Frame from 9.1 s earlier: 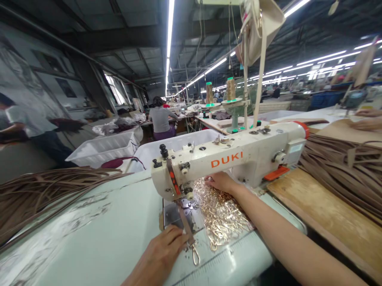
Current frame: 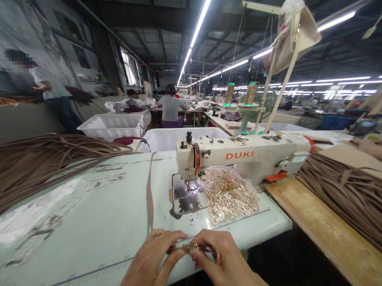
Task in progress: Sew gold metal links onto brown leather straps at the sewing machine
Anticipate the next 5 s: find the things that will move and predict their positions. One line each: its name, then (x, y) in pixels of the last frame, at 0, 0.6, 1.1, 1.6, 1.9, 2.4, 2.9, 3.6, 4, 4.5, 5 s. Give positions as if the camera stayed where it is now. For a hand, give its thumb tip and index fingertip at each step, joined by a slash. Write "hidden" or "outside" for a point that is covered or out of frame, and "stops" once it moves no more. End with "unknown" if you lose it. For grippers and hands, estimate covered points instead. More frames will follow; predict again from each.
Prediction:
brown leather strap: (150, 203) (157, 183) (162, 178) (171, 178) (183, 186) (188, 190) (189, 191) (188, 190) (187, 188) (193, 188) (192, 187)
gold metal clasp: (197, 247) (193, 219) (194, 211) (194, 210) (193, 208) (191, 202) (190, 203) (190, 200) (189, 197) stops
left hand: (182, 251)/(185, 243) (184, 209)/(184, 213) (184, 199)/(184, 201) (180, 202)/(188, 204) (182, 198)/(188, 199) (183, 191)/(189, 190) (178, 193)/(189, 190) (185, 190)/(190, 189) (179, 191)/(190, 188) (181, 189)/(189, 189) unknown
right hand: (193, 255)/(193, 257) (192, 213)/(196, 218) (195, 203)/(189, 204) (195, 203)/(191, 206) (195, 199)/(192, 201) (196, 195)/(192, 193) (195, 197)/(193, 196) (197, 198)/(193, 196) (202, 188)/(204, 190) (198, 188)/(198, 187) (196, 192)/(193, 187)

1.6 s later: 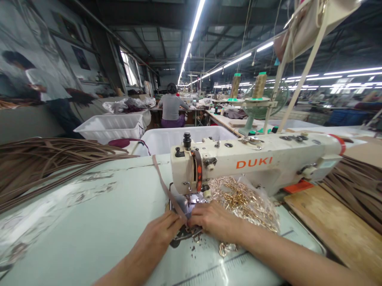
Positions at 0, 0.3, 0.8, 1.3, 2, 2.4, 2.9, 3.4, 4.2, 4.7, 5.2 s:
brown leather strap: (167, 191) (182, 202) (188, 207) (189, 207) (189, 207) (188, 203) (194, 202) (194, 202) (183, 202) (187, 202) (186, 201)
gold metal clasp: (196, 237) (195, 233) (192, 222) (191, 225) (191, 221) (191, 215) (190, 214) (188, 216) (194, 203) hidden hidden
left hand: (178, 225)/(189, 227) (181, 218)/(188, 220) (182, 208)/(190, 206) (175, 211)/(190, 207) (185, 208)/(191, 206) (178, 208)/(191, 203) (181, 205)/(190, 204) unknown
right hand: (197, 225)/(193, 229) (197, 220)/(194, 222) (199, 212)/(193, 210) (198, 215)/(195, 213) (200, 215)/(195, 212) (206, 202)/(209, 205) (201, 203)/(201, 202) (199, 208)/(195, 202) (206, 204)/(200, 202) (203, 201)/(198, 203) (205, 200)/(197, 202)

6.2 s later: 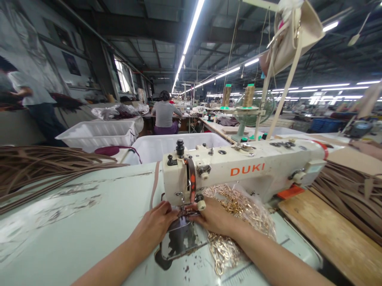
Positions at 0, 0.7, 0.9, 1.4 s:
brown leather strap: (179, 213) (184, 238) (190, 243) (187, 236)
left hand: (173, 216)/(180, 216) (178, 250)/(188, 232) (182, 271)/(190, 234) (181, 269)/(191, 240)
right hand: (194, 217)/(190, 211) (193, 216)/(189, 208) (191, 214)/(188, 206) (189, 225)/(185, 213)

